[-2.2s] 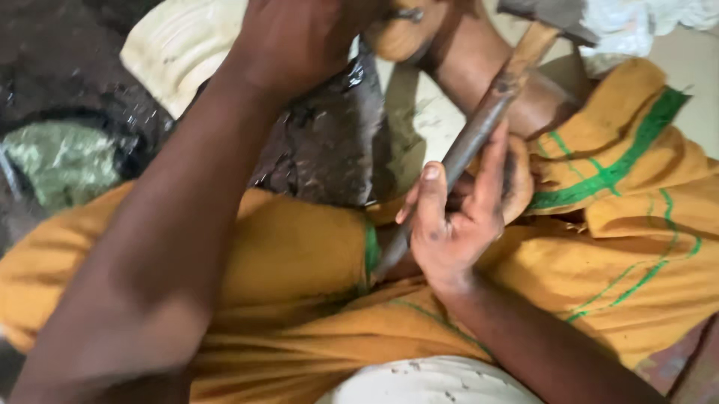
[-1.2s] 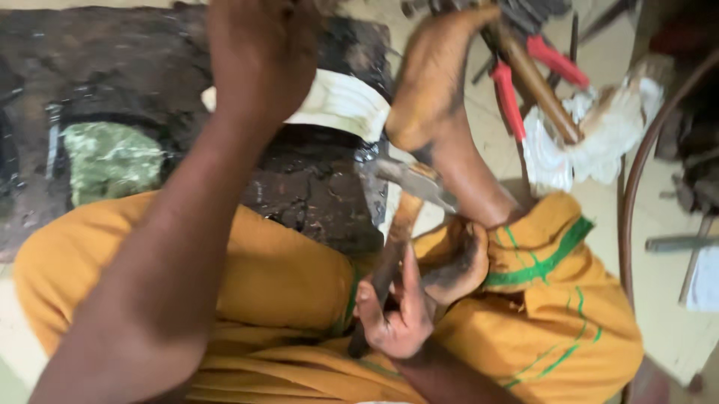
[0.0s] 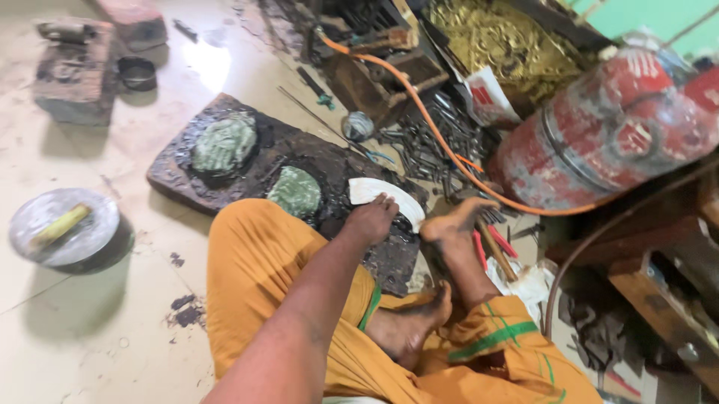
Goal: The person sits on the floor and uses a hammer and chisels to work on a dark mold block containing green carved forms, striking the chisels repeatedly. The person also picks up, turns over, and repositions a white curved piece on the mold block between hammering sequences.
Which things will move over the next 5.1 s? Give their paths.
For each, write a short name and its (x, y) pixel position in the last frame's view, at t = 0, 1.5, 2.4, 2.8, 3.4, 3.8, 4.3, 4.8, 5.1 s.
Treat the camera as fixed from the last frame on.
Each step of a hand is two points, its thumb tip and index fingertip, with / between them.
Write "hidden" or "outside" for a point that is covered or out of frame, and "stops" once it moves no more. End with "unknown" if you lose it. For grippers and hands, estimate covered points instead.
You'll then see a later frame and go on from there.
hammer with dark-gripped wooden handle: hidden (463, 207) (386, 145) (390, 125) (382, 120) (375, 99) (403, 98) (403, 132) (406, 127)
left hand: (386, 221)/(397, 205) (367, 166)/(366, 163) (363, 176)/(366, 172) (364, 173)/(363, 173) (359, 174)/(361, 174) (357, 175)/(360, 174) (363, 176)/(365, 173) stops
right hand: (460, 223)/(501, 213) (466, 234)/(470, 208) (399, 157)/(387, 141) (401, 145)/(386, 123) (390, 135)/(374, 116) (380, 127)/(368, 109) (409, 119)/(402, 95) (406, 150)/(395, 129) (412, 141)/(402, 121)

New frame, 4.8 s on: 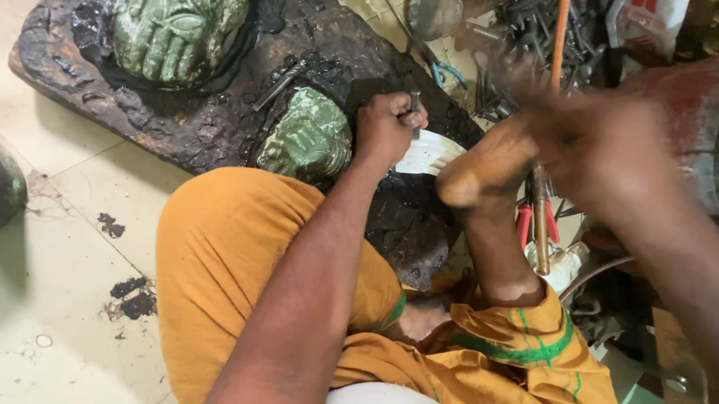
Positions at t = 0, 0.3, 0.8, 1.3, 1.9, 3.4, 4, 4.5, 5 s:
hammer with dark-gripped wooden handle: (530, 99) (546, 98) (562, 97) (530, 137) (538, 151) (567, 154) (563, 159) (663, 134) (536, 153)
small steel chisel: (415, 112) (419, 112) (425, 114) (431, 116) (439, 120) (454, 126) (463, 112) (442, 121) (444, 122)
left hand: (418, 115)/(422, 117) (417, 118)/(423, 120) (425, 121)/(429, 118) (434, 123)/(435, 117) (443, 127)/(441, 117) (455, 137)/(455, 120) (464, 123)/(462, 106) (443, 129)/(444, 119) (445, 130)/(445, 120)
right hand: (520, 136)/(517, 84) (544, 132)/(545, 81) (550, 148)/(560, 99) (546, 166)/(552, 123) (545, 183)/(558, 143) (571, 185)/(582, 150) (561, 194)/(580, 161) (620, 159)/(597, 160) (556, 186)/(564, 167)

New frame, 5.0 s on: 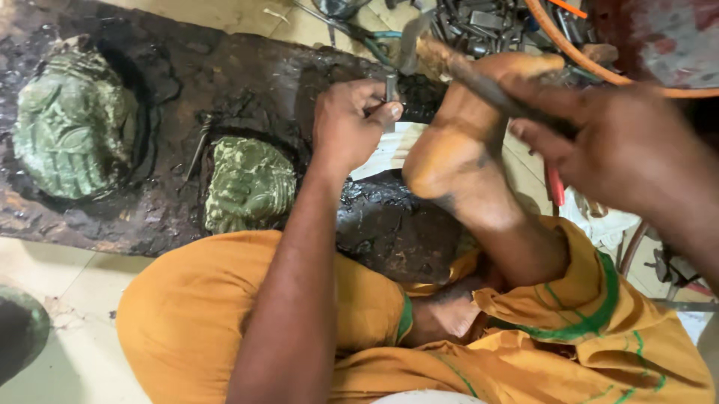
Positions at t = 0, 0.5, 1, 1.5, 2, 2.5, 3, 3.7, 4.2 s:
hammer with dark-gripped wooden handle: (501, 99) (487, 78) (651, 66) (711, 139) outside outside (528, 98) (531, 117) (533, 132)
small steel chisel: (390, 99) (369, 103) (350, 100) (385, 117) (381, 55) (383, 79) (412, 99) (414, 105) (419, 108)
left hand: (394, 107)/(391, 96) (380, 110)/(376, 95) (358, 96)/(353, 91) (392, 124)/(383, 106) (391, 53)/(383, 46) (400, 85)/(396, 77) (415, 107)/(408, 96) (419, 111)/(406, 101) (424, 117)/(413, 101)
right hand: (536, 131)/(543, 101) (503, 116)/(502, 67) (607, 116)/(630, 30) (442, 119)/(521, 61) (477, 105)/(546, 55) (509, 126)/(563, 60) (549, 171)/(555, 119) (592, 152)/(582, 144) (570, 176)/(570, 137)

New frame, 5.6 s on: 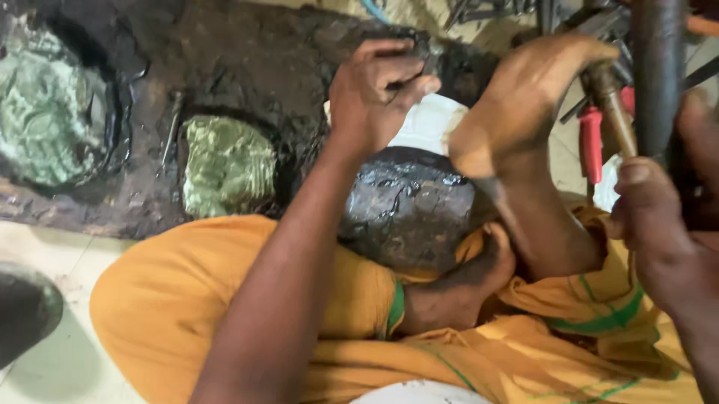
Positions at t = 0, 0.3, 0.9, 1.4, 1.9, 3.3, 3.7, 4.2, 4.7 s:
hammer with dark-gripped wooden handle: (657, 67) (602, 78) (537, 52) (627, 51) (629, 53) (547, 127) (619, 158) (502, 337) (494, 346)
small steel chisel: (427, 70) (388, 51) (391, 62) (409, 60) (417, 66) (428, 73) (411, 53) (278, 119) (278, 161)
left hand: (432, 84)/(418, 65) (397, 63)/(392, 50) (398, 71)/(388, 59) (414, 76)/(395, 64) (421, 78)/(405, 65) (432, 86)/(417, 69) (415, 67)/(402, 53) (293, 116)/(279, 115) (267, 141)/(268, 144)
right hand: (603, 176)/(618, 135) (606, 166)/(633, 101) (586, 116)/(595, 58) (567, 138)/(569, 87) (606, 136)/(616, 101) (569, 185)/(587, 141) (604, 263)/(628, 225) (506, 33)/outside (551, 267)/(568, 218)

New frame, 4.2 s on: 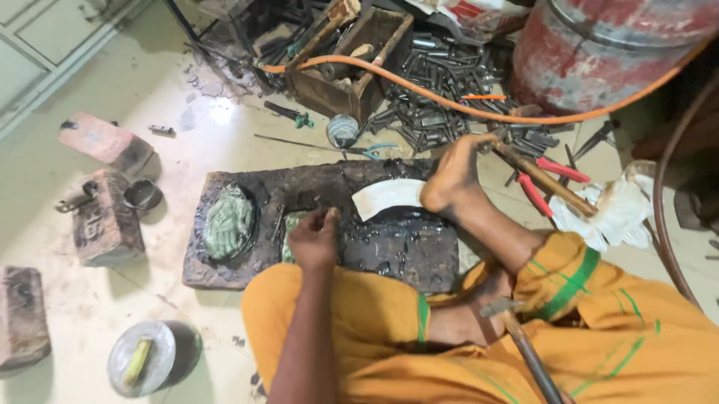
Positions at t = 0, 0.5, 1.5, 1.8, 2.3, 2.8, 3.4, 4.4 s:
small steel chisel: (327, 217) (328, 235) hidden hidden hidden hidden hidden hidden
white curved embossed piece: (393, 194) (393, 194) (410, 196) (411, 199) (404, 189) (367, 141) (408, 192) (407, 193)
left hand: (334, 212)/(328, 216) (321, 224)/(322, 226) (382, 222)/(375, 181) (384, 224)/(378, 188) (387, 217)/(378, 191) (358, 184)/(339, 155) (401, 228)/(394, 188) (394, 217)/(391, 193)
right hand: (432, 150)/(445, 128) (522, 271)/(531, 242) (480, 151)/(493, 136) (488, 154)/(485, 144) (498, 155)/(485, 143) (501, 164)/(489, 152) stops

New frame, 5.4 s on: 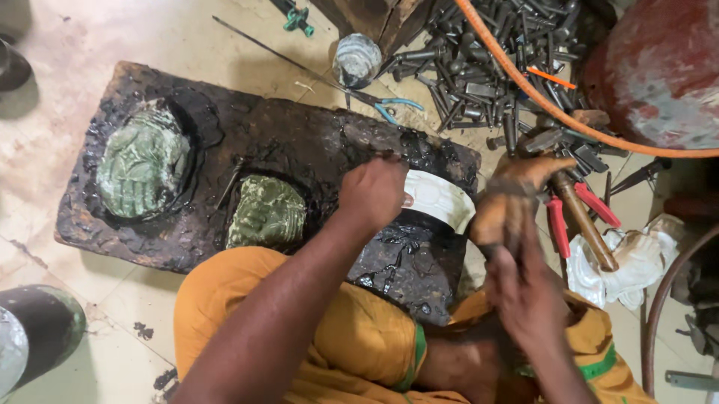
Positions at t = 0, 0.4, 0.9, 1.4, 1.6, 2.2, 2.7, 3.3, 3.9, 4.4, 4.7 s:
hammer with dark-gripped wooden handle: (513, 247) (461, 220) (460, 216) (452, 222) (454, 220) (482, 232) (474, 222) (494, 301) (441, 337) (449, 330) (449, 330)
white curved embossed piece: (428, 194) (414, 195) (416, 194) (417, 196) (416, 196) (412, 199) (414, 198) (421, 200) (416, 223) (418, 198) (414, 198)
left hand: (408, 199)/(400, 179) (402, 184)/(403, 186) (407, 200)/(404, 181) (400, 191)/(390, 157) (398, 186)/(383, 138) (401, 198)/(414, 173) (403, 203)/(410, 165) (403, 219)/(402, 172) (379, 227)/(388, 194) (381, 204)/(394, 174) (390, 188)/(391, 180)
right hand: (498, 250)/(516, 206) (453, 217)/(462, 183) (445, 218)/(452, 186) (449, 211)/(454, 177) (449, 212)/(453, 177) (473, 227)/(480, 199) (461, 219)/(469, 189) (479, 275)/(476, 260) (446, 335)/(450, 318) (431, 232)/(432, 204) (440, 235)/(430, 205)

